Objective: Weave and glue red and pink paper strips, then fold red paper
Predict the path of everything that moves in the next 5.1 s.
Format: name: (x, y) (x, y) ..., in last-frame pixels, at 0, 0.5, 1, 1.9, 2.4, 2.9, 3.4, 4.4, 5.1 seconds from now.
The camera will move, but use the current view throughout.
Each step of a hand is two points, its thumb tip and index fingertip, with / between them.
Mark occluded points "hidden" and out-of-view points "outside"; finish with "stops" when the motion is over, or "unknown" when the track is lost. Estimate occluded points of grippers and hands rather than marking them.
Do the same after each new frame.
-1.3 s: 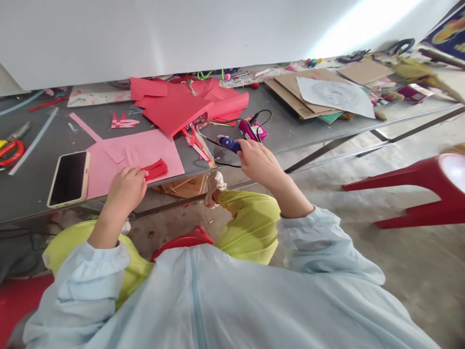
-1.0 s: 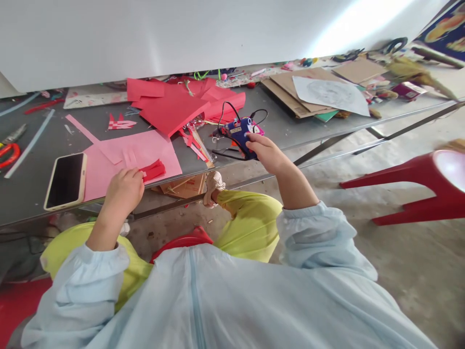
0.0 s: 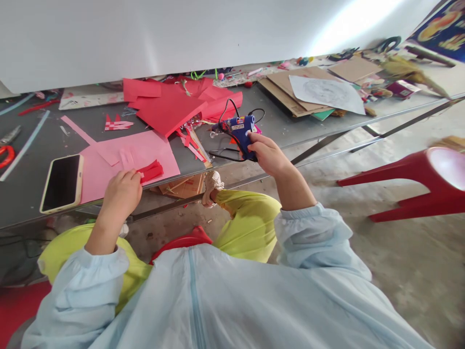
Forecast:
blue hot glue gun: (241, 128) (240, 128) (240, 128) (226, 125) (204, 137) (196, 147) (190, 148) (187, 138) (175, 159)
left hand: (139, 182)/(142, 176) (139, 182)/(140, 175) (139, 182)/(140, 176) (140, 184)/(145, 179) (142, 187)/(144, 177) (140, 186)/(145, 179) (139, 186)/(144, 181) (152, 183)/(146, 189) (141, 183)/(140, 187)
right hand: (247, 150)/(240, 145) (247, 153)/(239, 146) (246, 152)/(240, 142) (222, 149)/(223, 145) (203, 162)/(204, 156) (197, 171)/(197, 163) (193, 171)/(194, 165) (188, 156)/(191, 155) (173, 160)/(191, 174)

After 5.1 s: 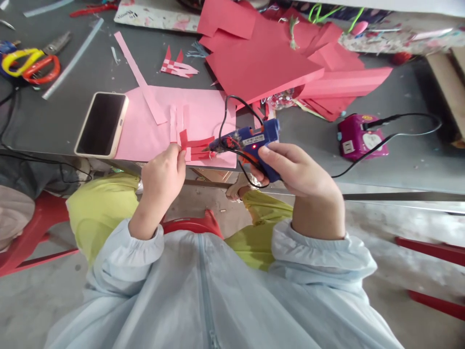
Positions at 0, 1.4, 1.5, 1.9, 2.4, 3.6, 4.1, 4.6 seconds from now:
blue hot glue gun: (251, 144) (229, 152) (229, 152) (228, 154) (227, 154) (228, 157) stops
right hand: (256, 148)/(261, 174) (225, 164)/(243, 176) (224, 164)/(243, 176) (225, 166)/(244, 177) (224, 166)/(243, 179) (218, 174)/(235, 180) (221, 175)/(241, 178) (218, 174)/(232, 178)

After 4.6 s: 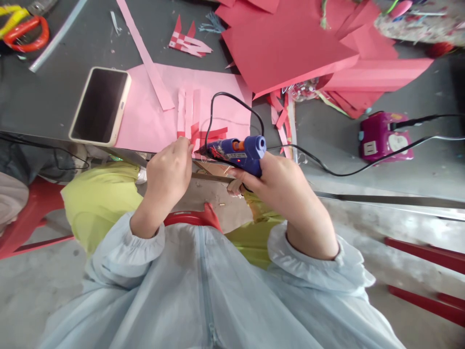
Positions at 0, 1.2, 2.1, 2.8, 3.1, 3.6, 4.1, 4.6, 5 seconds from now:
right hand: (227, 169)/(242, 174) (230, 168)/(251, 173) (231, 169)/(248, 172) (231, 167)/(249, 171) (231, 167)/(249, 171) (231, 163)/(252, 172) (231, 164)/(259, 173) stops

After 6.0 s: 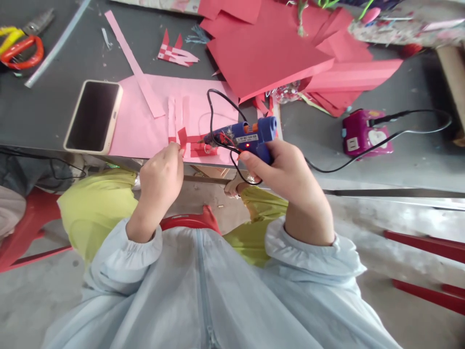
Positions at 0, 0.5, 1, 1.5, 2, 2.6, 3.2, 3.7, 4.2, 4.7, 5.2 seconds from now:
blue hot glue gun: (246, 139) (248, 131) (250, 133) (263, 124) (258, 137) (251, 135) (241, 146) (222, 154) stops
right hand: (238, 156)/(253, 164) (242, 150)/(250, 149) (249, 148)/(252, 140) (254, 147)/(263, 155) (244, 157)/(263, 167) (238, 156)/(256, 169) (232, 162)/(252, 175) (218, 169)/(235, 177) stops

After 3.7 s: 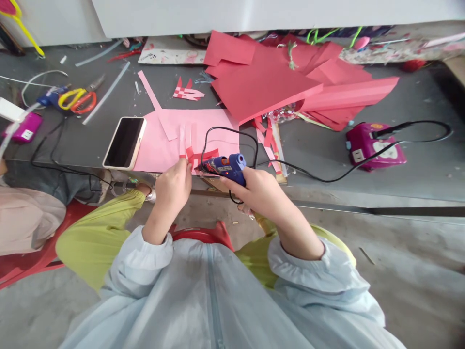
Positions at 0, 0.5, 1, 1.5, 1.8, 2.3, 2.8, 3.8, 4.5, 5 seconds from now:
blue hot glue gun: (226, 168) (227, 168) (225, 168) (227, 167) (227, 167) (228, 167) (237, 161) (267, 150) (268, 153) (271, 154)
left hand: (189, 166)/(186, 170) (189, 166)/(187, 170) (189, 167)/(187, 170) (189, 166)/(187, 170) (189, 166)/(187, 170) (189, 167)/(187, 171) (190, 167)/(187, 171) (186, 178)/(195, 170) stops
right hand: (222, 180)/(238, 188) (225, 180)/(238, 188) (223, 180)/(235, 186) (225, 180)/(238, 187) (223, 180)/(237, 187) (225, 179)/(239, 186) (227, 174)/(247, 184) (255, 166)/(274, 179) (254, 170)/(274, 179) (257, 170)/(276, 181)

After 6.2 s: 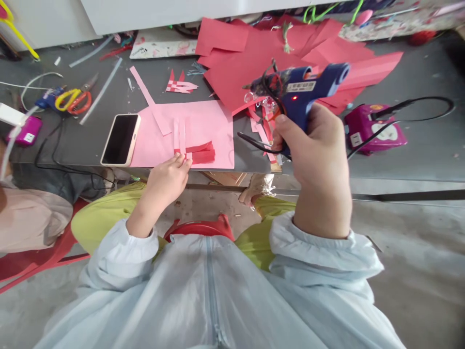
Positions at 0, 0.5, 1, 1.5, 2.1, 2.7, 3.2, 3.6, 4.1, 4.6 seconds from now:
blue hot glue gun: (299, 90) (262, 77) (257, 78) (250, 75) (261, 68) (262, 70) (261, 70) (295, 53) (332, 41) (285, 76)
left hand: (182, 172)/(190, 160) (181, 172)/(190, 161) (185, 175)/(195, 164) (186, 176)/(200, 163) (173, 167)/(183, 160) (173, 164)/(184, 149) (177, 164)/(189, 157) (179, 165)/(192, 156) (180, 163)/(191, 149) (177, 163)/(186, 150)
right hand: (275, 124)/(282, 124) (244, 111)/(254, 115) (241, 100)/(251, 113) (233, 95)/(244, 111) (245, 84)/(252, 105) (248, 100)/(255, 107) (242, 96)/(255, 110) (272, 89)/(276, 101) (297, 72)/(297, 88) (270, 103)/(268, 114)

